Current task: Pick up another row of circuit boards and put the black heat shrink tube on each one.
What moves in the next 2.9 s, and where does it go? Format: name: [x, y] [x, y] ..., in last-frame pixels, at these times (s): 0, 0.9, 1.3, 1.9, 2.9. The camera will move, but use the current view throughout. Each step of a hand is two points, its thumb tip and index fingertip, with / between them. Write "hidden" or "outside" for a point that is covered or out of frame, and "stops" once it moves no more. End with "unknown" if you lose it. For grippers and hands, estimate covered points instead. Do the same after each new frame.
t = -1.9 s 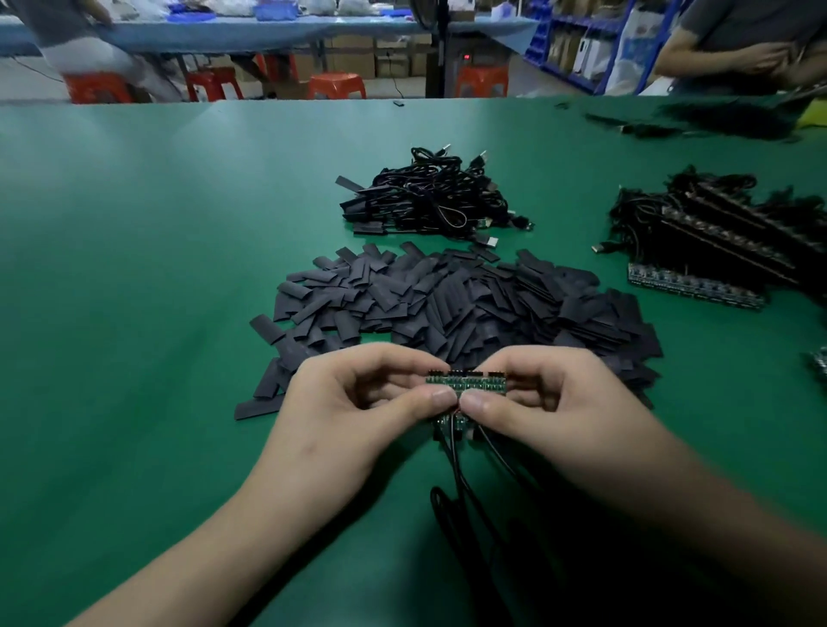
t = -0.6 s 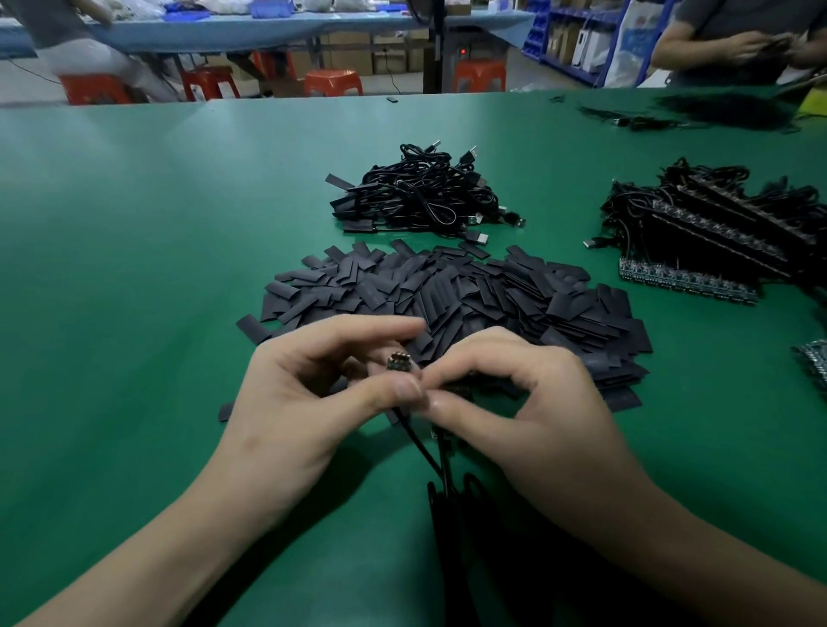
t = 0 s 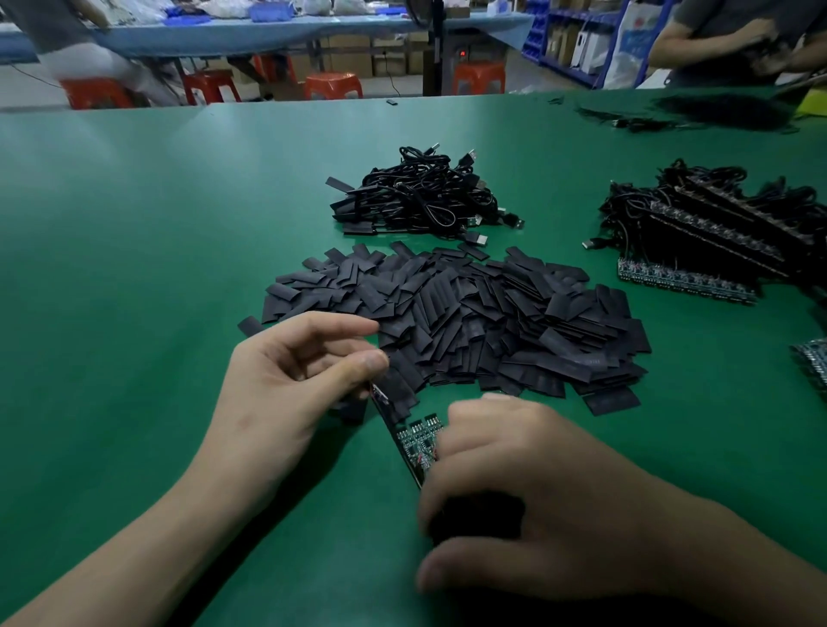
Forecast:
small circuit board with black cable: [373, 383] [397, 398] [432, 341] [585, 165] [480, 338]
small circuit board with black cable: [410, 449] [426, 451] [434, 452] stops
row of joined circuit boards with cables: [429, 442] [451, 437] stops
black heat shrink tube: hidden hidden hidden [395, 381] [425, 392]
left hand: [385, 365]/[385, 330] [422, 395]/[390, 353] [382, 346]/[383, 350] [427, 402]/[401, 359] [464, 413]/[458, 356]
right hand: [403, 560]/[434, 523] [390, 448]/[389, 438] [441, 387]/[427, 413] [589, 240]/[588, 276] [450, 382]/[461, 402]

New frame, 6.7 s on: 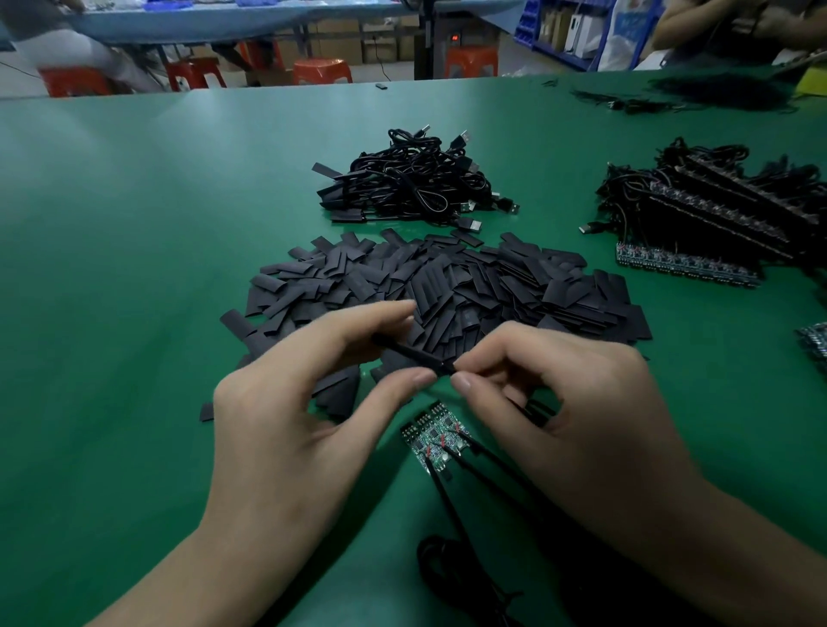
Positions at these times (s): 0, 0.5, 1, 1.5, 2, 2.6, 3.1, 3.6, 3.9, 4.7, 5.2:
small circuit board with black cable: [416, 354] [406, 352] [404, 352] [446, 194] [378, 121] [342, 161] [342, 161] [342, 161] hidden hidden hidden
small circuit board with black cable: [420, 443] [420, 443] [420, 443] [420, 443] [426, 442] [406, 395] [410, 397] [375, 357] [393, 367] [452, 348] [439, 356]
row of joined circuit boards with cables: [442, 433] [442, 433] [442, 433] [442, 433] [442, 427] [423, 379] [434, 378] [427, 408] [426, 439] stops
black heat shrink tube: [411, 352] [405, 349] [403, 349] [444, 193] [376, 121] [339, 161] [339, 161] [339, 161] hidden hidden hidden
black heat shrink tube: hidden hidden hidden hidden hidden hidden hidden hidden hidden [389, 394] [410, 389]
right hand: [464, 373]/[468, 384] [456, 388]/[437, 385] [447, 403]/[439, 401] [510, 298]/[508, 331] [442, 116]/[433, 121] [414, 298]/[437, 352] [422, 381]/[428, 407] [420, 396]/[428, 403] [395, 408]/[400, 411] [458, 357]/[479, 391] [436, 385]/[442, 410]

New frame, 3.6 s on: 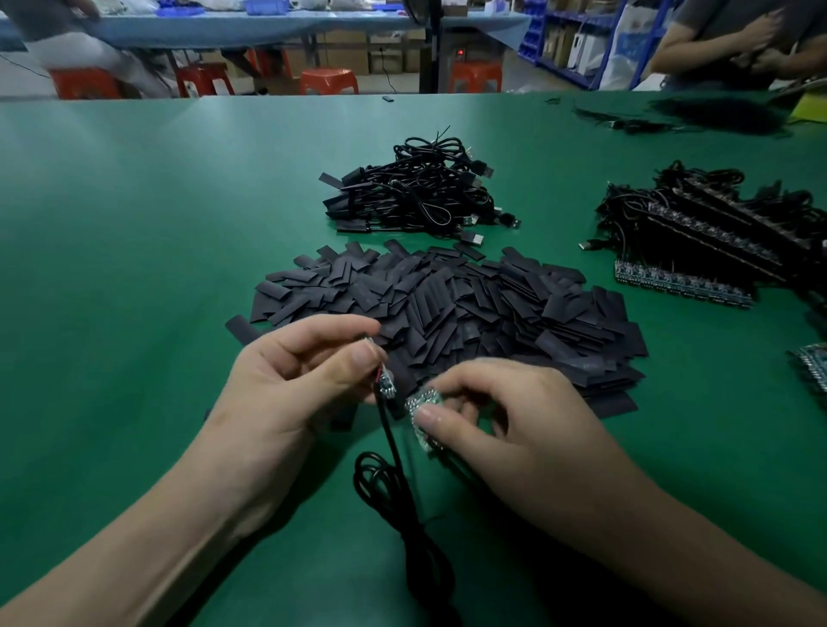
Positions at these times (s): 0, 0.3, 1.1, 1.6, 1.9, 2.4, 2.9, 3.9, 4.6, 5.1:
small circuit board with black cable: [380, 368] [396, 378] [452, 361] [440, 368] [446, 355] [445, 365] [446, 369] [448, 386] [454, 395] [454, 394]
row of joined circuit boards with cables: [428, 419] [434, 461] stops
black heat shrink tube: hidden hidden [390, 403] [411, 400] [402, 393] [424, 409] [431, 415] [433, 425] [442, 435] [439, 433]
left hand: [379, 366]/[379, 328] [409, 378]/[398, 342] [401, 406]/[414, 395] [439, 414]/[432, 385] [427, 405]/[428, 382] [449, 444]/[427, 404] [441, 457]/[440, 419] [436, 454]/[445, 425] [444, 467]/[452, 431] [441, 463]/[448, 434]
right hand: [420, 406]/[427, 413] [397, 417]/[401, 421] [458, 369]/[478, 402] [437, 396]/[441, 420] [448, 391]/[439, 418] [443, 405]/[451, 432] [448, 407]/[464, 441] [454, 427]/[453, 447] [456, 437]/[464, 451] [457, 439]/[463, 454]

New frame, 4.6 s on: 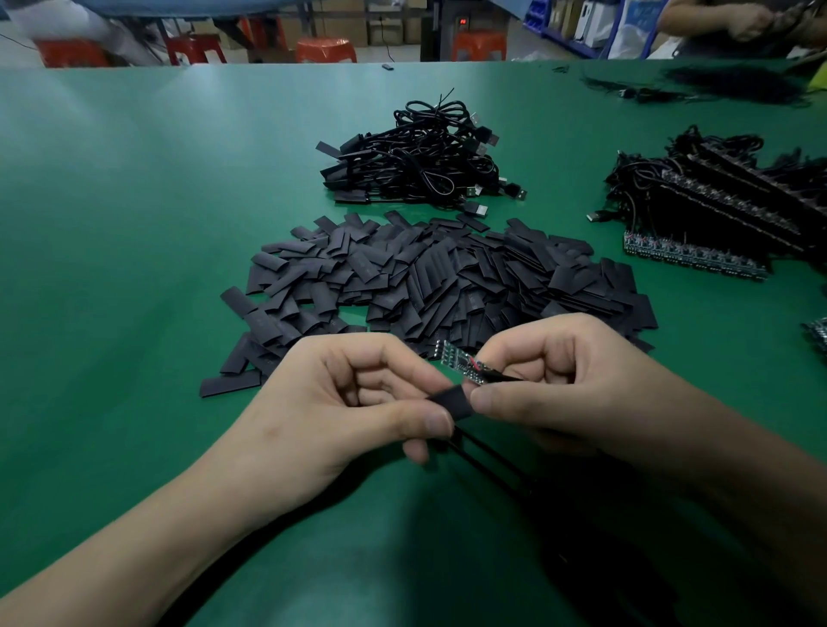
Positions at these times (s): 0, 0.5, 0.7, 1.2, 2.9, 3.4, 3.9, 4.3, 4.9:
small circuit board with black cable: [460, 362] [460, 361] [457, 364] [459, 383] [466, 344] [459, 346] [462, 352] stops
left hand: [450, 435]/[458, 399] [446, 432]/[454, 402] [448, 435]/[454, 406] [465, 459]/[459, 415] [457, 397]/[456, 364] unknown
right hand: [462, 406]/[471, 420] [463, 408]/[470, 423] [463, 413]/[469, 424] [462, 421]/[463, 422] [449, 401]/[466, 403] [464, 397]/[467, 410] [466, 402]/[454, 415] [459, 403]/[458, 411] [460, 406]/[468, 416]

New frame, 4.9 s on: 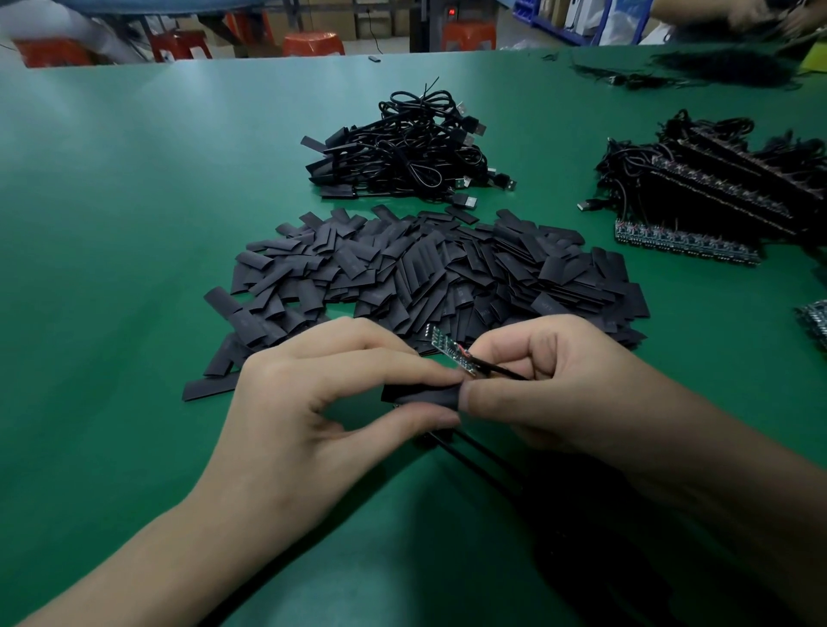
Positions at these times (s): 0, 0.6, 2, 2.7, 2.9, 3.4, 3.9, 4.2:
small circuit board with black cable: [451, 348] [457, 344] [449, 357] [453, 374] [452, 375] [436, 395] [432, 367] [431, 369]
black heat shrink tube: [421, 394] [419, 393] [389, 357] [397, 380] [398, 381] [411, 396] [402, 371] [402, 373]
left hand: [452, 411]/[450, 376] [449, 406]/[445, 375] [421, 371]/[414, 340] [425, 395]/[418, 362] [425, 396]/[418, 363] [442, 409]/[436, 377] [427, 386]/[422, 353] [421, 385]/[418, 353]
right hand: [448, 402]/[455, 413] [436, 402]/[441, 406] [466, 345]/[504, 407] [463, 355]/[491, 414] [459, 360]/[492, 422] [446, 383]/[467, 436] [457, 369]/[448, 375] [454, 371]/[444, 377]

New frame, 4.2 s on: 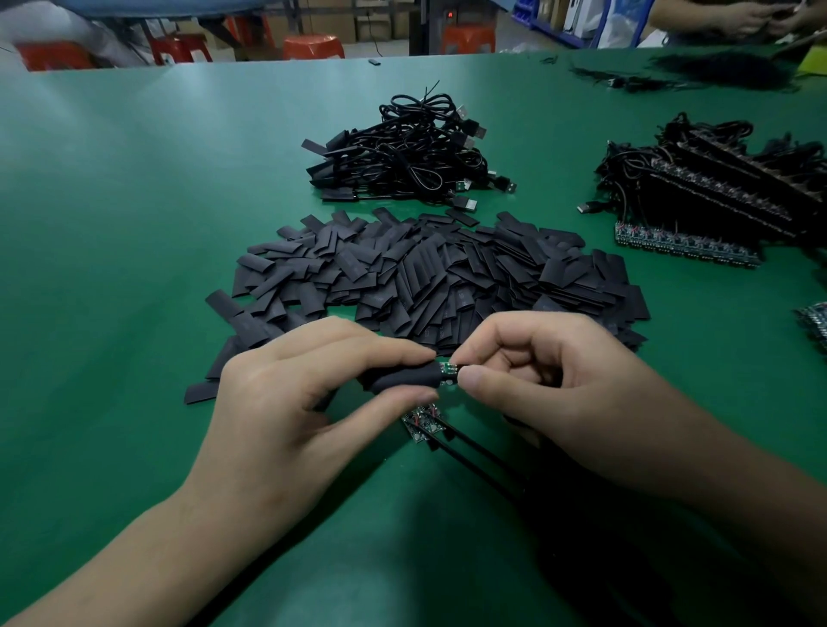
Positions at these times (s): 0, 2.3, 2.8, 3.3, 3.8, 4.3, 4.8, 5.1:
small circuit board with black cable: [433, 372] [414, 334] [414, 337] [432, 321] [429, 334] [419, 350] [408, 372] [420, 351]
black heat shrink tube: [404, 376] [410, 329] [410, 335] [429, 318] [426, 332] [416, 347] [405, 368] [418, 348]
right hand: [456, 374]/[447, 380] [444, 378]/[435, 370] [446, 373]/[439, 365] [458, 355]/[438, 373] [456, 363]/[455, 359] [437, 385]/[443, 379] [427, 400]/[429, 396] [441, 384]/[445, 390]

